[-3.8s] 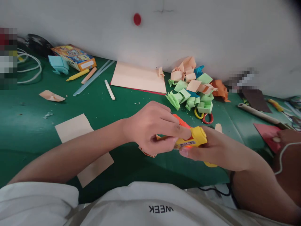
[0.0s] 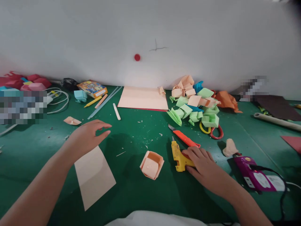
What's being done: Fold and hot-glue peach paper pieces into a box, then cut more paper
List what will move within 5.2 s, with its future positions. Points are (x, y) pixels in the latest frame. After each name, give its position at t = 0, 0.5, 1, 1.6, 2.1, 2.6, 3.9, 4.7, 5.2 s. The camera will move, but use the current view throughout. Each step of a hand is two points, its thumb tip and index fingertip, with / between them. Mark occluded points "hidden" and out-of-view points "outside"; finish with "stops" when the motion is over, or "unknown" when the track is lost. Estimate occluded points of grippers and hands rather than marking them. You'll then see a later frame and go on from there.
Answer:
yellow hot glue gun: (181, 159) (181, 163) (182, 162) (182, 162) (182, 162) (184, 163) (207, 178) (207, 178) (211, 176)
peach paper strip: (93, 173) (94, 171) (105, 155) (146, 127) (140, 131) (139, 133) (139, 137) stops
left hand: (108, 131)/(108, 127) (92, 152)/(88, 139) (104, 140)/(102, 134) (145, 118)/(143, 108) (139, 122)/(138, 109) (134, 124)/(131, 106) (122, 155)/(125, 146) (124, 151)/(123, 155) (122, 149)/(120, 154)
right hand: (189, 164)/(181, 155) (192, 167)/(181, 157) (190, 162)/(181, 149) (158, 129)/(156, 121) (161, 127)/(159, 126) (197, 172)/(193, 164) (222, 184)/(215, 176) (222, 184)/(216, 177) (227, 180)/(219, 174)

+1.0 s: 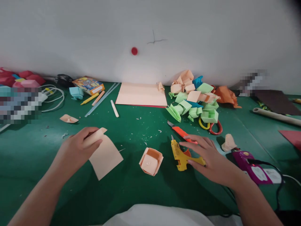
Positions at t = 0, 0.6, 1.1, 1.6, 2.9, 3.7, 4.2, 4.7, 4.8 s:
yellow hot glue gun: (181, 158) (181, 158) (181, 158) (183, 159) (205, 173) (205, 173) (210, 170) (210, 167) (206, 163)
peach paper strip: (103, 153) (145, 124) (139, 127) (137, 129) (137, 134) stops
left hand: (102, 138)/(100, 132) (144, 115)/(141, 105) (138, 119)/(136, 105) (133, 121)/(129, 103) (121, 152)/(124, 143) (123, 148)/(122, 152) (121, 146)/(119, 151) (123, 148)/(119, 145) (124, 147)/(120, 146)
right hand: (189, 158)/(180, 145) (157, 126)/(155, 118) (160, 123)/(158, 122) (196, 167)/(191, 159) (220, 178)/(214, 171) (220, 178)/(214, 171) (225, 174)/(217, 168) (227, 166)/(219, 158) (220, 159)/(214, 154)

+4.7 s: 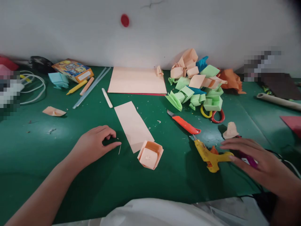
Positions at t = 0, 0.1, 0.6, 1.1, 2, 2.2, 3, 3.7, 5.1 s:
peach paper strip: (134, 126) (134, 126) (134, 126) (134, 126) (134, 126) (134, 126) (134, 126) (134, 126) (147, 117)
left hand: (119, 141)/(113, 139) (119, 141)/(115, 139) (117, 141)/(114, 140) (117, 141)/(115, 140) (114, 139)/(112, 142) (117, 140)/(112, 142) (116, 139)/(112, 141) (116, 141)/(112, 142) (138, 135)/(143, 125)
right hand: (228, 156)/(220, 148) (223, 149)/(216, 144) (173, 125)/(169, 127) (158, 124)/(154, 124) (155, 126)/(151, 124) (155, 127)/(151, 124) (156, 126)/(151, 124) (155, 126)/(151, 124) (156, 128)/(154, 129)

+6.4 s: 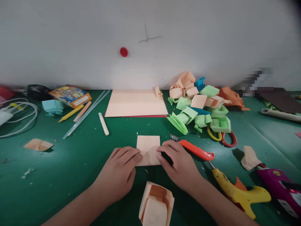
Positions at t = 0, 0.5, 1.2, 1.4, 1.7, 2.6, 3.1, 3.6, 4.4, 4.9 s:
peach paper strip: (148, 150) (149, 151) (148, 150) (148, 150) (149, 150) (148, 151) (150, 153) (148, 154) (148, 154) (148, 157)
left hand: (132, 163)/(143, 158) (140, 164)/(142, 161) (141, 167)/(147, 164) (138, 170)/(149, 167) (137, 192)/(148, 167) (143, 168)/(146, 164) (139, 178)/(146, 170) (142, 174)/(147, 174) (135, 163)/(140, 156) (129, 167)/(139, 155)
right hand: (160, 155)/(157, 153) (161, 165)/(154, 156) (161, 163)/(153, 158) (161, 164)/(153, 157) (157, 169)/(147, 167) (162, 171)/(152, 166) (167, 174)/(157, 171) (161, 170)/(156, 167) (164, 163)/(157, 164) (172, 156)/(167, 158)

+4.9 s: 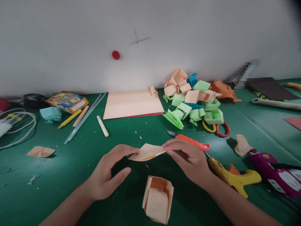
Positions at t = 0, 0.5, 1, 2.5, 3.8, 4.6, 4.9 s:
left hand: (130, 163)/(138, 152) (127, 158)/(133, 158) (132, 158)/(135, 157) stops
right hand: (169, 149)/(164, 152) (168, 157)/(160, 146) (168, 142)/(166, 132) (171, 133)/(169, 133) (190, 178)/(183, 177) (224, 151)/(216, 150) (225, 151)/(222, 148)

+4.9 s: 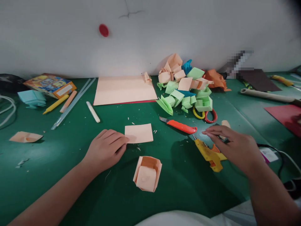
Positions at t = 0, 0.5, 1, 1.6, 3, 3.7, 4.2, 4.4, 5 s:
orange utility knife: (179, 126) (179, 126) (178, 125) (168, 119) stops
left hand: (125, 141)/(128, 141) (125, 141)/(127, 141) (125, 141)/(128, 141) (125, 141)/(128, 140) (127, 140)/(137, 135) (132, 156)/(138, 135) (132, 140)/(137, 138) (131, 137)/(135, 138) (132, 131)/(136, 130)
right hand: (208, 134)/(206, 132) (206, 132)/(204, 132) (196, 128)/(190, 126) (179, 122)/(172, 119) (148, 127)/(146, 128) (144, 144)/(136, 133) (148, 138)/(142, 133) (147, 136)/(142, 135) (145, 125)/(144, 126)

